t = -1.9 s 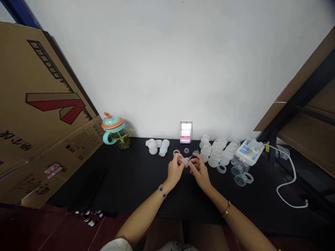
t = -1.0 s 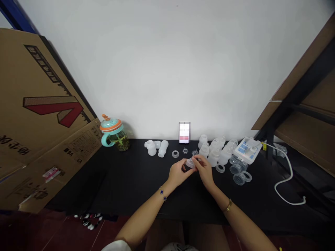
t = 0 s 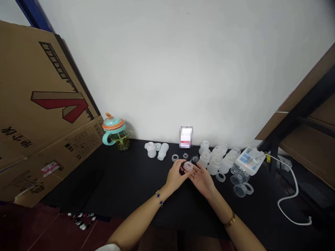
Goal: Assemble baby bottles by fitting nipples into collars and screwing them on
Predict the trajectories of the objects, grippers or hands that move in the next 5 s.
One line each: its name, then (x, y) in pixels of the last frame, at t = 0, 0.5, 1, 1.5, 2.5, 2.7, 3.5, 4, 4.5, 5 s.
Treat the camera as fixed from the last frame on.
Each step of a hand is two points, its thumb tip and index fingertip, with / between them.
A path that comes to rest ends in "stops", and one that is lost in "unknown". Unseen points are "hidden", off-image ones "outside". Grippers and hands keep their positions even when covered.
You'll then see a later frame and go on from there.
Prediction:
frosted plastic baby bottle: (163, 151) (163, 151) (163, 151) (163, 151) (163, 151) (163, 149) (165, 152) (176, 163) (180, 166) (181, 165)
left hand: (189, 172)/(187, 161) (188, 166)/(187, 165) (190, 169)/(189, 165) (190, 170)/(188, 165) (168, 157)/(165, 160) (169, 159)/(165, 159) (172, 156)/(168, 147) (178, 158)/(176, 154) (183, 165)/(182, 156) (186, 168)/(183, 159)

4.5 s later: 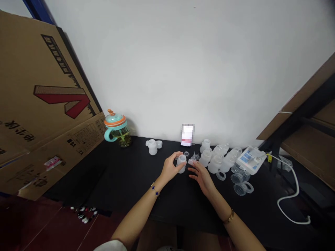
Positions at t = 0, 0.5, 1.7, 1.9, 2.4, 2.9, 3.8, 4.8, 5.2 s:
frosted plastic baby bottle: (182, 164) (183, 163) (183, 161) (182, 161) (182, 160) (185, 165) (189, 170) stops
left hand: (185, 162)/(184, 154) (187, 166)/(184, 157) (180, 156)/(185, 156) (180, 157)/(183, 156) (180, 156)/(184, 157) (185, 160)/(187, 161) (191, 164)/(193, 169) (187, 161)/(192, 170) (186, 161)/(192, 171)

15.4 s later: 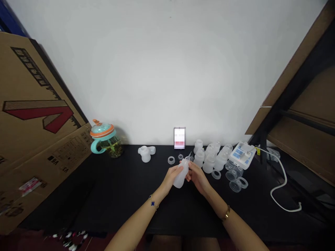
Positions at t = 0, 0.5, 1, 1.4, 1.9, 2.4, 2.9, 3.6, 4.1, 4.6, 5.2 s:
right hand: (188, 163)/(182, 163) (189, 163)/(183, 163) (188, 163)/(186, 161) (189, 163)/(185, 162) (190, 164)/(185, 160) (189, 164)/(186, 161) (188, 164)/(186, 162) (189, 164)/(184, 163) (189, 164)/(184, 165) (188, 164)/(186, 166) (188, 164)/(189, 168)

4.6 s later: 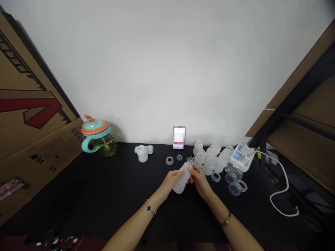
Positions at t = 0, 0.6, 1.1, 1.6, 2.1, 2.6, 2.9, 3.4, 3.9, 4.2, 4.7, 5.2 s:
left hand: (185, 170)/(188, 178) (188, 173)/(188, 180) (188, 175)/(185, 178) (188, 178)/(183, 174) (188, 177)/(181, 171) (186, 174)/(184, 172) (185, 172)/(184, 171) (187, 173)/(186, 176) (186, 172)/(185, 175) (183, 168)/(186, 171) (181, 167)/(184, 172) (179, 166)/(185, 172)

